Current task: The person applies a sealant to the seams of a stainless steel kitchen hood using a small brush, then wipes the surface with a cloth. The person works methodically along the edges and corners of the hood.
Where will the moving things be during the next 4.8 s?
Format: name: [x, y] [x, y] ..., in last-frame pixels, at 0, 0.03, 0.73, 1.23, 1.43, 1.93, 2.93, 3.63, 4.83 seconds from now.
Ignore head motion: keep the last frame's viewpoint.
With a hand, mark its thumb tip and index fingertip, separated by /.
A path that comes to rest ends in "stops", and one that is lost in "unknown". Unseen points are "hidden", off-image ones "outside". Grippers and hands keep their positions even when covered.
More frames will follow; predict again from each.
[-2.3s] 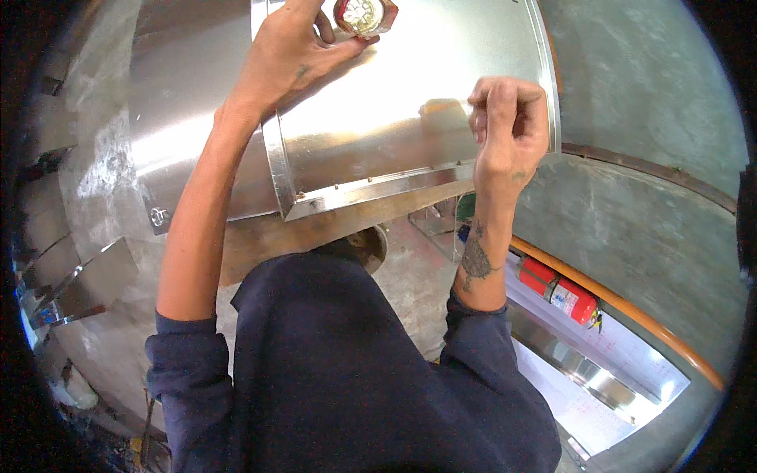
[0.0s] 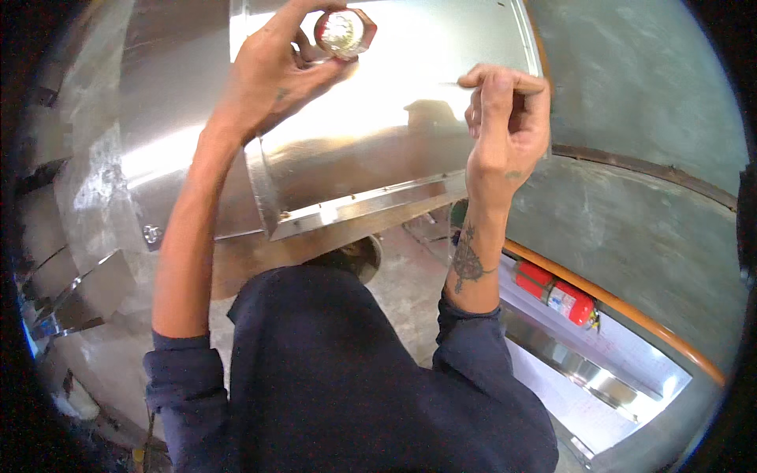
small thin wooden brush: [473, 80] [474, 94] [447, 161] [445, 163] [445, 163] [447, 162] [452, 160] [398, 24] [474, 154]
right hand: [493, 67]/[488, 73] [493, 83]/[489, 88] [461, 142]/[460, 149] [457, 143]/[457, 150] [456, 143]/[456, 152] [458, 143]/[457, 149] [472, 138]/[469, 145] [411, 23]/[412, 18] [490, 137]/[486, 142]

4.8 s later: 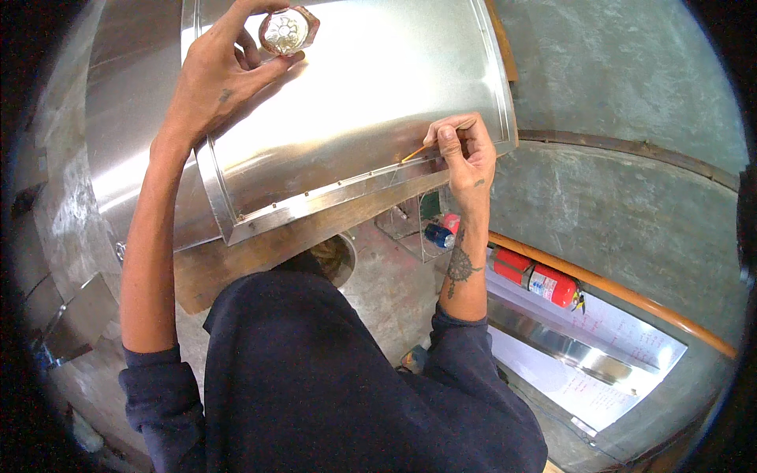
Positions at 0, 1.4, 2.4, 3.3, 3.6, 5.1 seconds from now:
small thin wooden brush: [428, 144] [424, 147] [356, 28] [469, 131] [457, 143] [453, 144]
left hand: [284, 60]/[284, 6] [284, 61]/[286, 7] [298, 67]/[289, 16] [291, 64]/[286, 13] stops
right hand: [443, 125]/[440, 131] [436, 126]/[435, 134] [372, 16]/[379, 24] [484, 117]/[480, 124] [470, 121]/[469, 129] [467, 124]/[467, 133]

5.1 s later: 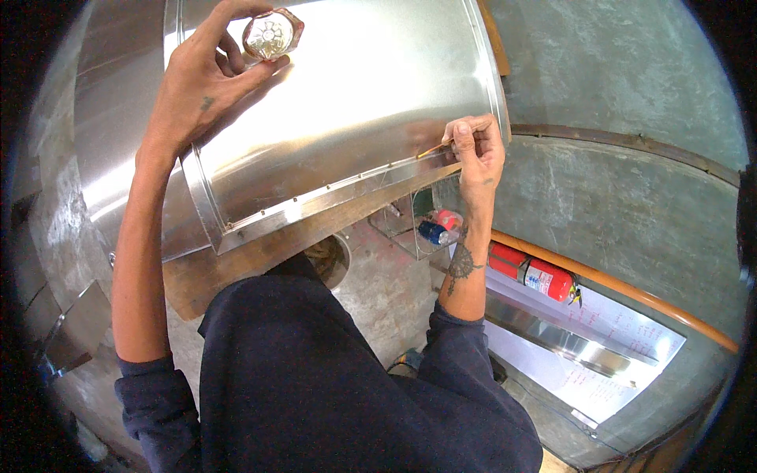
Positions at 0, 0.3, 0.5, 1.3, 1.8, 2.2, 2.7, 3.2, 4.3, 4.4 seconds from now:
small thin wooden brush: [445, 143] [457, 129] [426, 74] [423, 44] [471, 133] [469, 138] [466, 139] [466, 139] stops
right hand: [458, 122]/[459, 131] [477, 113]/[473, 121] [450, 57]/[445, 72] [455, 30]/[447, 45] [487, 114]/[484, 124] [484, 117]/[481, 127] [481, 118]/[478, 128] [480, 119]/[477, 129] stops

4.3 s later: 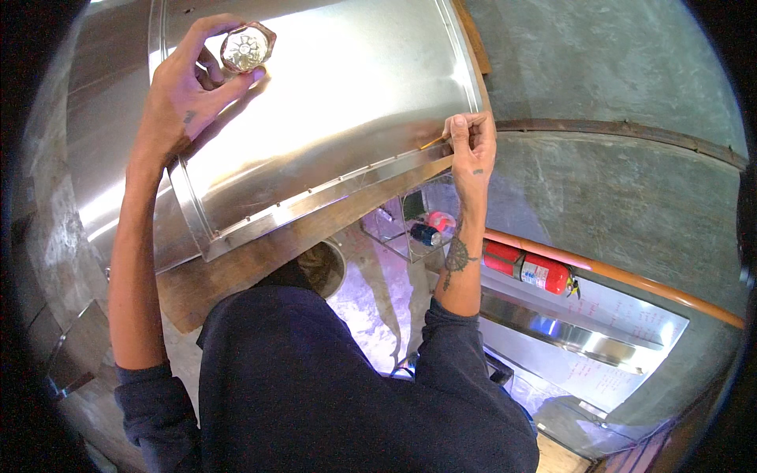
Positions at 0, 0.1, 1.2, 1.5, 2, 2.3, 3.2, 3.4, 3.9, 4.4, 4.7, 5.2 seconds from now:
small thin wooden brush: [446, 137] [446, 137] [273, 35] [365, 27] [473, 125] [468, 131] [464, 130] [462, 131] [462, 130] [463, 132] [464, 131] [399, 47]
right hand: [456, 115]/[456, 126] [457, 115]/[456, 126] [272, 31]/[285, 35] [380, 8]/[380, 23] [489, 108]/[482, 118] [486, 113]/[478, 121] [480, 111]/[475, 122] [479, 111]/[474, 123] [480, 111]/[474, 123] [480, 112]/[475, 125] [481, 112]/[475, 123] [425, 41]/[417, 45]

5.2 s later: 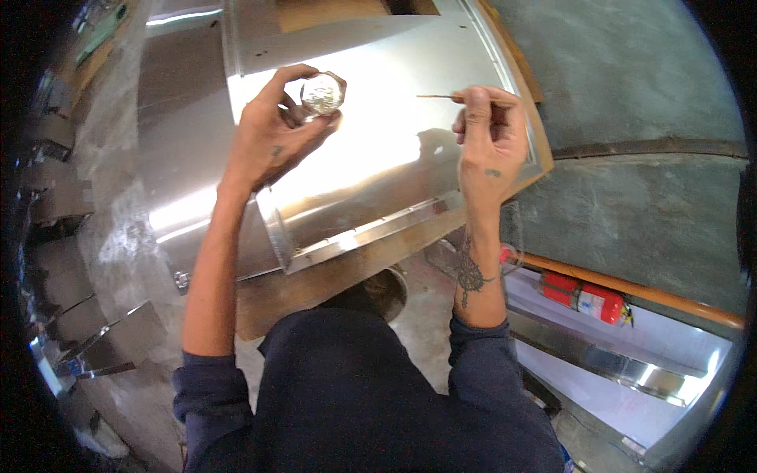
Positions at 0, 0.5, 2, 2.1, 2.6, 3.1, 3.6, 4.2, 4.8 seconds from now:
small thin wooden brush: [454, 96] [362, 77] [536, 163] [535, 162] [533, 161] [534, 160] [537, 163] [416, 81] [382, 73]
right hand: [475, 89]/[469, 92] [361, 67]/[369, 69] [550, 141]/[544, 151] [550, 140]/[544, 150] [548, 138]/[543, 150] [548, 139]/[543, 149] [555, 141]/[549, 149] [431, 72]/[430, 77] [393, 58]/[394, 66]

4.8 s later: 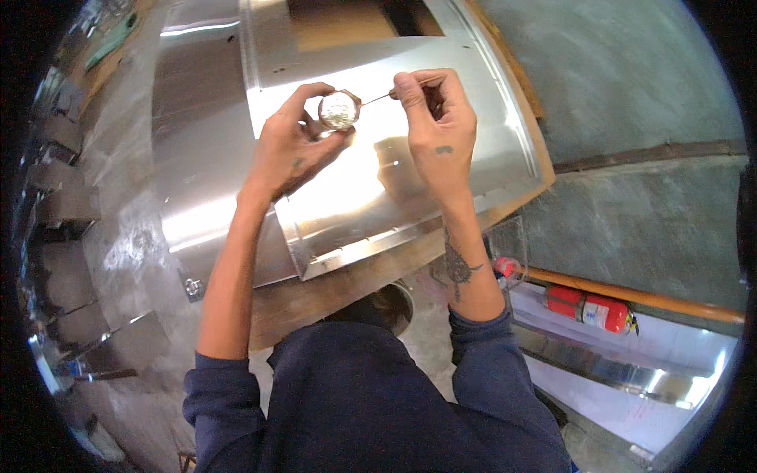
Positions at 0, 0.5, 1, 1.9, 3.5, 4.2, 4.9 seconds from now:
small clear plastic cup with red band: [339, 110] [332, 106] [332, 107] [331, 106] [338, 114] [325, 104] [326, 102]
small thin wooden brush: [394, 92] [560, 164] [548, 172] [544, 172] [361, 113] [555, 188] [545, 179]
left hand: [346, 133]/[331, 95] [338, 128]/[326, 86] [337, 129]/[324, 87] [338, 128]/[325, 86] [343, 139]/[330, 95] [335, 124]/[319, 87] [336, 122]/[321, 85]
right hand: [405, 78]/[405, 85] [571, 158]/[569, 165] [553, 166]/[554, 172] [549, 165]/[550, 172] [355, 110]/[361, 112] [572, 192]/[561, 191] [563, 176]/[552, 180]

